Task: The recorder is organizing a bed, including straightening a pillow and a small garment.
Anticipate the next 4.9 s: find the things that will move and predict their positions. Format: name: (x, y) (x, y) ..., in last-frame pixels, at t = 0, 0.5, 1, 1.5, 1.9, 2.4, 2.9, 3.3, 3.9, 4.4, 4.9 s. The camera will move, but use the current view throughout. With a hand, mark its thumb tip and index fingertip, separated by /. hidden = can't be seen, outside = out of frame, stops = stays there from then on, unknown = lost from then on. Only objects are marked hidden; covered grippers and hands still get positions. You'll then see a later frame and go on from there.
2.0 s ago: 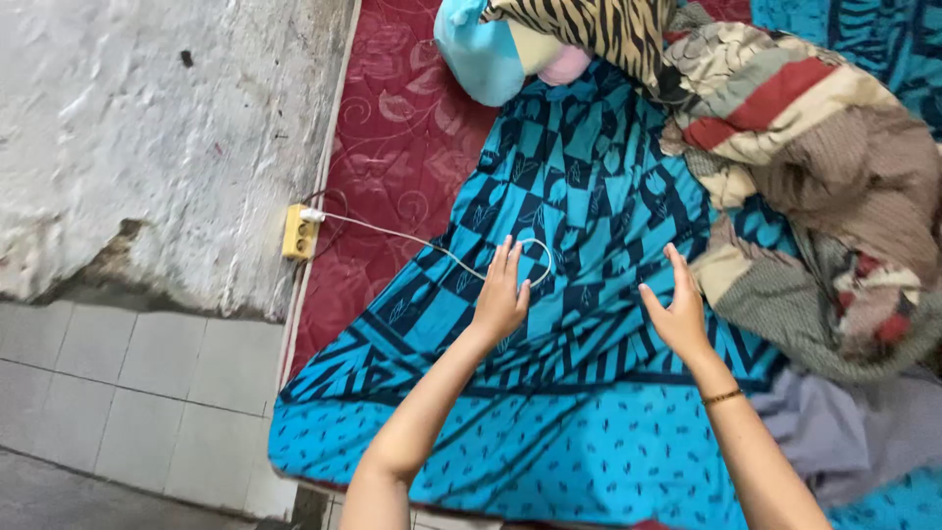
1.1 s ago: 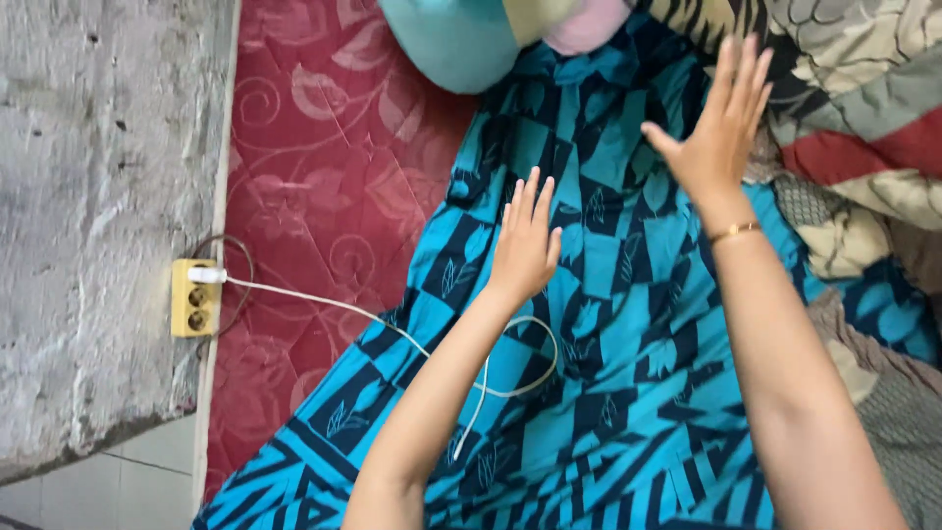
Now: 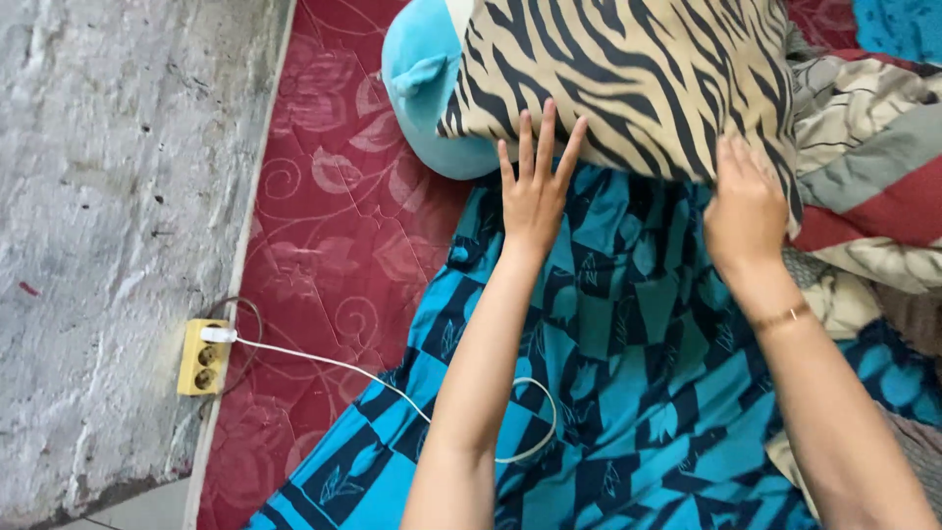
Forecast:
tiger-striped pillow: (633, 74) outside hidden hidden outside outside outside outside outside outside outside
left hand: (557, 162)/(579, 117) (651, 239)/(686, 203) (749, 466)/(842, 451) outside outside outside (739, 470)/(685, 417) (720, 450)/(694, 423) outside outside outside
right hand: (730, 184)/(729, 142) (887, 318)/(886, 258) outside outside outside outside outside outside outside outside outside

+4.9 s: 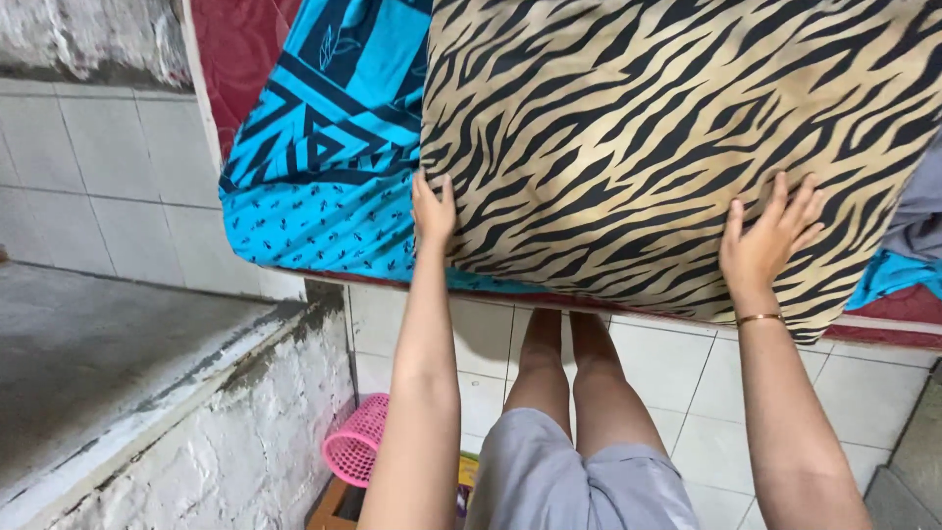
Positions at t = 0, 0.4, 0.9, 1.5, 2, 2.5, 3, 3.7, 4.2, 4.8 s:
tiger-striped pillow: (662, 147) (646, 140) (654, 144) (654, 144) (654, 144) (654, 144) (654, 144) (654, 144) (656, 163) (670, 166)
left hand: (449, 177)/(420, 167) (436, 198)/(424, 186) (566, 180)/(564, 145) (612, 127)/(606, 95) (469, 55)/(464, 16) (622, 79)/(622, 34) (505, 39)/(493, 1) (502, 128)/(493, 90) (495, 258)/(490, 275) (476, 249)/(488, 244)
right hand: (730, 205)/(778, 174) (669, 186)/(712, 150) (574, 176)/(598, 132) (660, 127)/(698, 80) (842, 58)/(890, 13) (632, 70)/(643, 31) (807, 54)/(864, 17) (763, 181)/(819, 143) (714, 281)/(714, 295) (798, 280)/(779, 266)

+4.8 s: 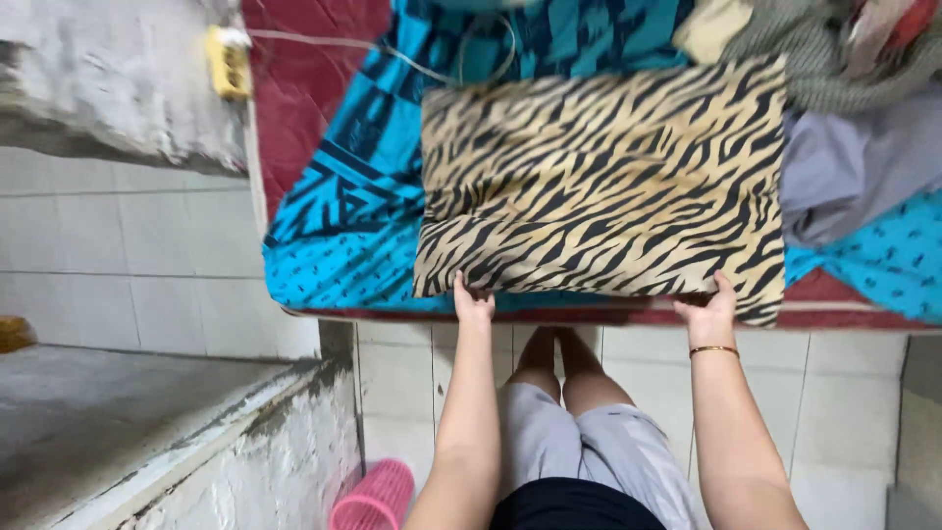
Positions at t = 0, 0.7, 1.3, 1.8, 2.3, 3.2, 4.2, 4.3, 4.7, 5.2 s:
tiger-striped pillow: (606, 191) (653, 108) (592, 200) (568, 163) (573, 177) (578, 183) stops
left hand: (457, 270)/(467, 267) (367, 173)/(376, 170) (348, 141)/(360, 141) (441, 240)/(424, 253) (458, 242)/(457, 256) (475, 263)/(450, 261) (535, 198)/(533, 173) (557, 198)/(561, 169) (488, 140)/(474, 109) (528, 117)/(522, 88)
right hand: (717, 267)/(703, 261) (909, 109)/(892, 116) (852, 81)/(842, 83) (696, 226)/(679, 229) (640, 256)/(626, 269) (640, 282)/(640, 282) (575, 187)/(597, 154) (561, 183)/(572, 150) (670, 117)/(704, 90) (610, 115)/(626, 98)

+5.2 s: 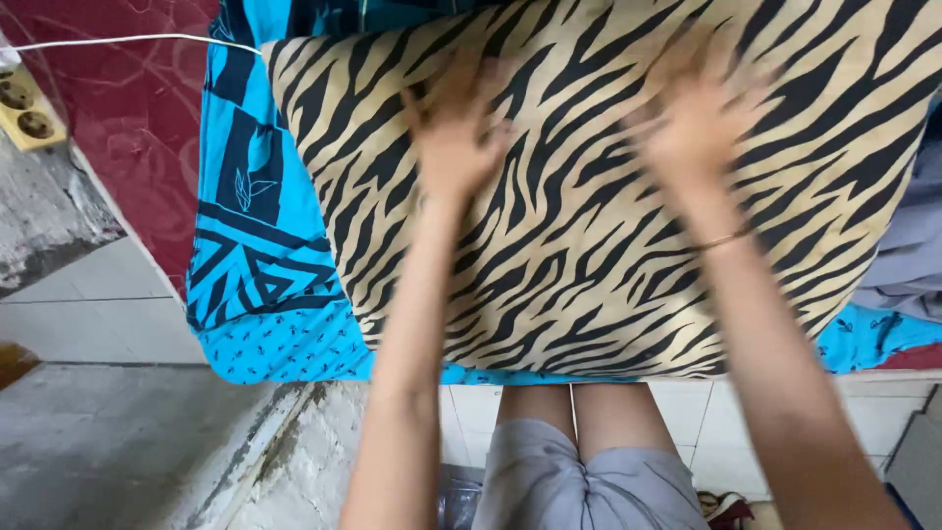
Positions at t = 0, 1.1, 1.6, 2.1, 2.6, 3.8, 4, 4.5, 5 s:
tiger-striped pillow: (596, 191) (596, 191) (596, 191) (596, 191) (596, 191) (607, 141) (630, 179) (800, 310) (716, 386)
left hand: (508, 113)/(491, 60) (403, 100)/(395, 59) (537, 169)/(531, 121) (438, 127)/(416, 96) (463, 199)/(440, 158) (423, 310)/(436, 287) (401, 322)/(427, 299) (277, 423)/(306, 389) (278, 464)/(297, 433)
right hand: (651, 103)/(683, 62) (782, 73)/(817, 17) (560, 150)/(583, 94) (778, 120)/(856, 67) (698, 205)/(745, 150) (756, 320)/(725, 299) (852, 338)/(791, 311) outside outside

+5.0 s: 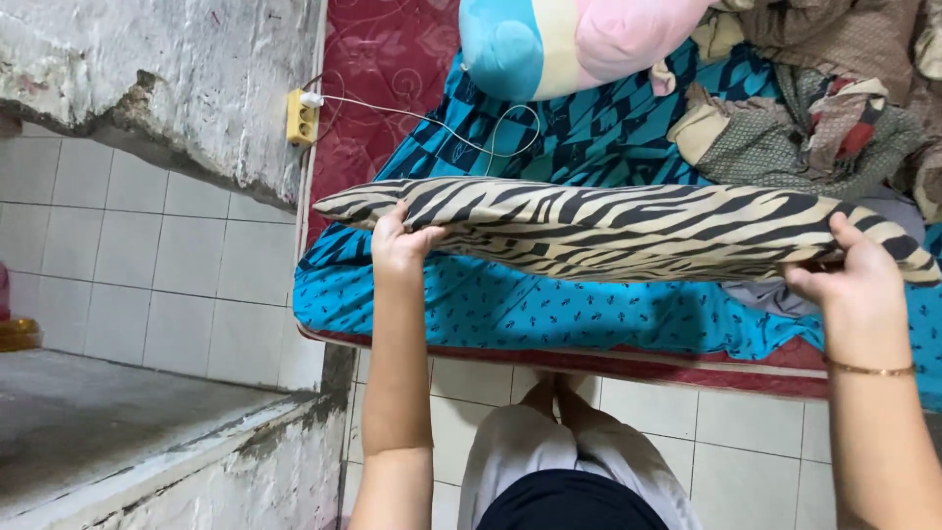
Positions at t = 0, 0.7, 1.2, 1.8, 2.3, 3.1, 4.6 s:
tiger-striped pillow: (618, 231) (565, 180) (562, 180) (565, 202) (561, 221) (573, 219) (585, 222)
left hand: (406, 199)/(421, 188) (431, 260)/(443, 264) (441, 220)/(461, 226) (458, 258)/(470, 268) (473, 283)/(460, 301) (526, 290)/(522, 290) (488, 273)/(487, 272)
right hand: (834, 211)/(816, 206) (670, 271)/(657, 280) (653, 236)/(638, 240) (642, 268)/(632, 282) (622, 314)/(616, 315) (638, 287)/(622, 290) (573, 274)/(569, 280)

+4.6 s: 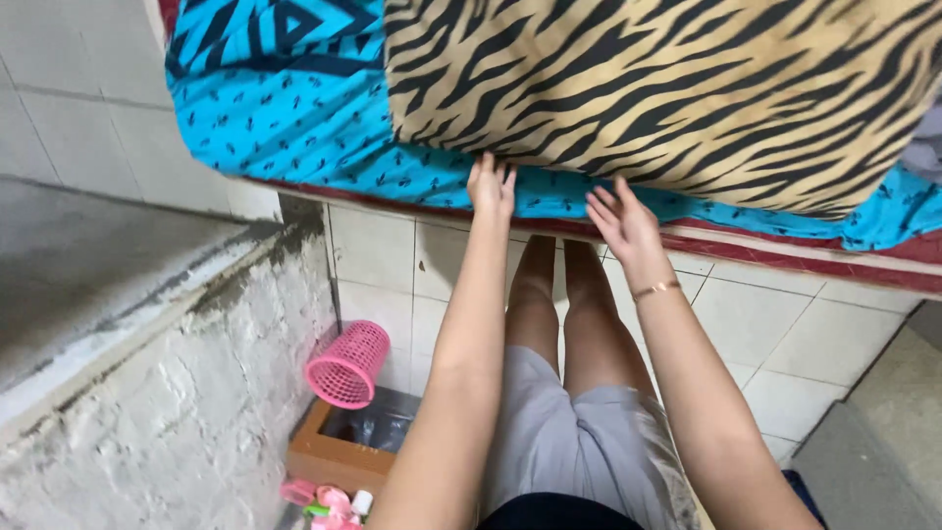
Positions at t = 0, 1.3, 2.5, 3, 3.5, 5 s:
tiger-striped pillow: (655, 66) (634, 88) (642, 94) (675, 52) stops
left hand: (487, 154)/(485, 146) (563, 183)/(551, 184) (637, 211)/(638, 217) (667, 181)/(684, 143) (564, 68)/(552, 11) (561, 48)/outside
right hand: (622, 180)/(611, 181) (685, 196)/(674, 195) (809, 227)/(792, 225) (700, 145)/(729, 98) (868, 111)/outside (829, 109)/(933, 60)

